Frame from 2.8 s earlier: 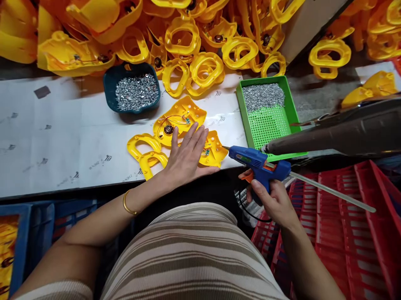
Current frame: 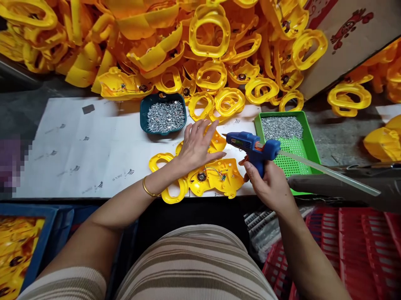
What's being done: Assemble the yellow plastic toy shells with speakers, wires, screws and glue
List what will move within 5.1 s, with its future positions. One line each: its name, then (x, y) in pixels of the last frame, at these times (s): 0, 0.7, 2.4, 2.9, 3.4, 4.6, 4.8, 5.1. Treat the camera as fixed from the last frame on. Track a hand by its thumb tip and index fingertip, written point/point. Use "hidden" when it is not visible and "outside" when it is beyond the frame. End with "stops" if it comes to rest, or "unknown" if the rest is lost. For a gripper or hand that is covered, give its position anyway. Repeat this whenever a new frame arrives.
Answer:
blue hot glue gun: (254, 148) (254, 149) (321, 157) stops
yellow toy shell with speaker and wires: (208, 178) (208, 178) (208, 178) (201, 177) (200, 175) (201, 178) (201, 177) (203, 175)
left hand: (226, 153)/(218, 121) (228, 154)/(218, 120) (200, 182)/(193, 158) (187, 180)/(185, 166) (192, 178)/(190, 165) (209, 179)/(207, 179) (215, 184)/(210, 178) (207, 176)/(208, 174)

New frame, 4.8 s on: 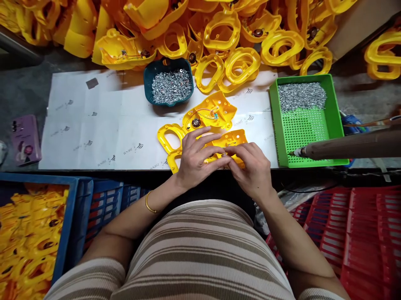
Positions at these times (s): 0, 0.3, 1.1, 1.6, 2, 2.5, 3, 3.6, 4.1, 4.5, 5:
left hand: (228, 156)/(223, 150) (218, 150)/(219, 149) (218, 148)/(219, 147) (226, 150)/(228, 149) (233, 147)/(235, 145) (238, 143)/(235, 142) (221, 134)/(221, 136) (234, 146)/(234, 147) (236, 149)/(236, 149) (236, 146)/(235, 148) (236, 144)/(233, 146)
right hand: (226, 156)/(226, 153) (235, 156)/(233, 154) (220, 156)/(220, 153) (232, 152)/(230, 148) (240, 146)/(239, 147) (251, 149)/(246, 135) (244, 152)/(242, 136) (242, 155)/(239, 138) (242, 147)/(241, 145) (250, 148)/(243, 138) (246, 154)/(241, 141)

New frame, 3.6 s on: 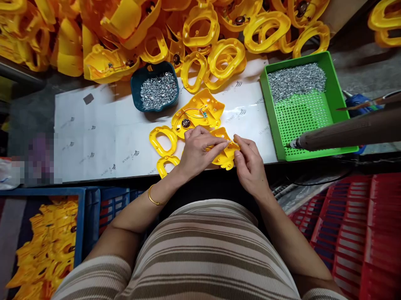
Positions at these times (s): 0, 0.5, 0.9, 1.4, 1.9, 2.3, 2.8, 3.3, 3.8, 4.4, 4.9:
yellow toy shell with speaker and wires: (205, 153) (203, 152) (207, 151) (206, 153) (202, 155) (200, 157) (198, 162) (196, 168) (195, 172) (199, 164) (199, 164)
left hand: (226, 143)/(227, 143) (229, 146)/(230, 146) (228, 142)/(228, 145) (229, 141)/(226, 143) (228, 145)/(226, 147) (225, 148)/(225, 149) (217, 148)/(220, 147) (221, 158)/(224, 147) (223, 155)/(225, 147) (209, 159)/(204, 152) (209, 155)/(206, 154)
right hand: (235, 151)/(232, 134) (233, 143)/(232, 141) (242, 143)/(235, 134) (238, 150)/(233, 137) (236, 149)/(229, 139) (226, 143)/(222, 144) (222, 148)/(221, 145) (218, 152)/(216, 149) (220, 151)/(214, 148) (218, 148)/(213, 141) (216, 148)/(212, 144)

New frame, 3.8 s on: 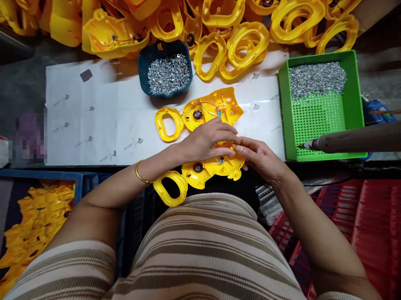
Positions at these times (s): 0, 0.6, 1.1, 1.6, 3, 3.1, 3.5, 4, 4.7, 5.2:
yellow toy shell with speaker and wires: (204, 167) (208, 158) (208, 158) (207, 159) (204, 154) stops
left hand: (236, 152)/(238, 144) (218, 154)/(214, 147) (219, 150)/(215, 149) (225, 148)/(226, 146) (194, 119)/(196, 115) (194, 118)/(195, 115) (193, 117)/(195, 116) (217, 100)/(220, 96) (232, 99)/(232, 102) (235, 104)/(233, 109)
right hand: (233, 148)/(225, 143) (232, 144)/(224, 136) (230, 144)/(222, 139) (236, 140)/(224, 141) (201, 97)/(197, 96) (201, 100)/(196, 98) (204, 93)/(199, 96) (242, 91)/(242, 88) (250, 91)/(246, 87) (244, 104)/(237, 103)

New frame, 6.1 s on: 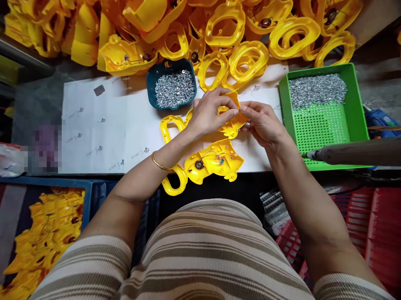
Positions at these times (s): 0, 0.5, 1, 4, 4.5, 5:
yellow toy shell with speaker and wires: (209, 122) (210, 111) (188, 146) hidden hidden hidden
left hand: (236, 111)/(235, 111) (249, 50)/(245, 65) (224, 131)/(218, 112) outside (68, 70)/(63, 62) (13, 167)/(7, 165)
right hand: (235, 105)/(236, 109) (238, 93)/(238, 84) (213, 128)/(213, 124) unknown

